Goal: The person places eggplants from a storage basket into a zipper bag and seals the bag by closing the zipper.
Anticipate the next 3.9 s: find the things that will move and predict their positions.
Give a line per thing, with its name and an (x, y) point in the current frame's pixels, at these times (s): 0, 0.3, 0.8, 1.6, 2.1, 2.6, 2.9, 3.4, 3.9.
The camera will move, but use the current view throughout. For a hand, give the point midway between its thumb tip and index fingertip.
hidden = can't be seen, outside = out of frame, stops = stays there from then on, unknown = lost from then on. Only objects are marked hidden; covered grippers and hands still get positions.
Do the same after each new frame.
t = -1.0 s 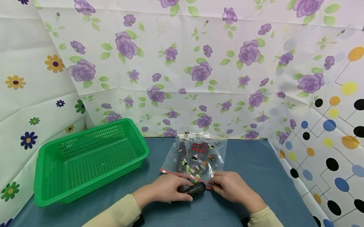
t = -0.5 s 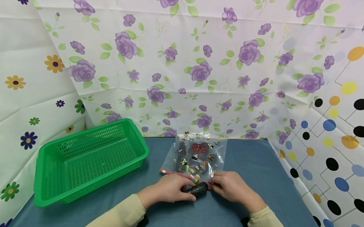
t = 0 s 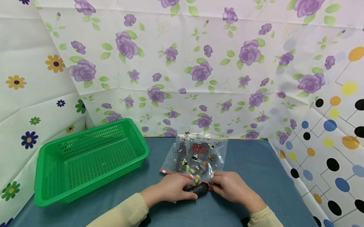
dark purple eggplant: (195, 191) (195, 190) (194, 190) (194, 188) (194, 187) (194, 186) (195, 185) (196, 183) (198, 181)

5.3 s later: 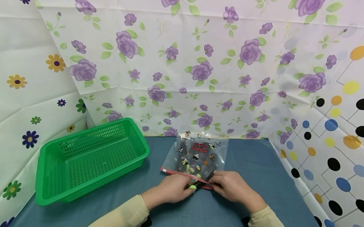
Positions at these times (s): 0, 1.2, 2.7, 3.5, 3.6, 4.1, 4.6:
dark purple eggplant: (202, 177) (205, 173) (209, 169) (209, 167) stops
left hand: (190, 190) (189, 189) (192, 185) stops

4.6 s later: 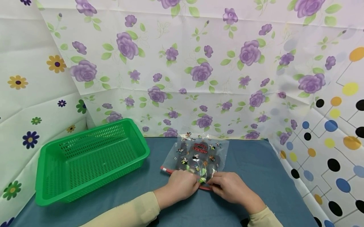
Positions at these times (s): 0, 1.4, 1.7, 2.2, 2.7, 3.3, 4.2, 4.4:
left hand: (193, 183) (187, 178) (185, 173) (181, 171) (171, 164) (166, 167) (163, 171) (163, 172)

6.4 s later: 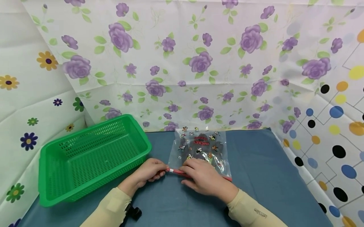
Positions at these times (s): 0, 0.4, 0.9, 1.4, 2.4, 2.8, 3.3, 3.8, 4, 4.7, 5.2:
right hand: (178, 174) (173, 174) (171, 172) (170, 170) (171, 169) (173, 170) (176, 170) (181, 170) (181, 170) (184, 171) (188, 171)

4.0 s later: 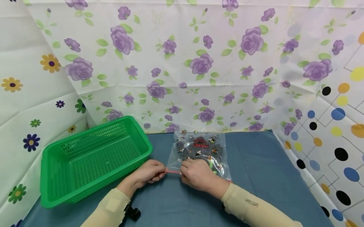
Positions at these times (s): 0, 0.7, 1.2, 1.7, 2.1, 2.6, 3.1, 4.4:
right hand: (182, 172) (184, 172) (188, 173) (192, 173) (195, 174) (199, 174) (203, 175) unknown

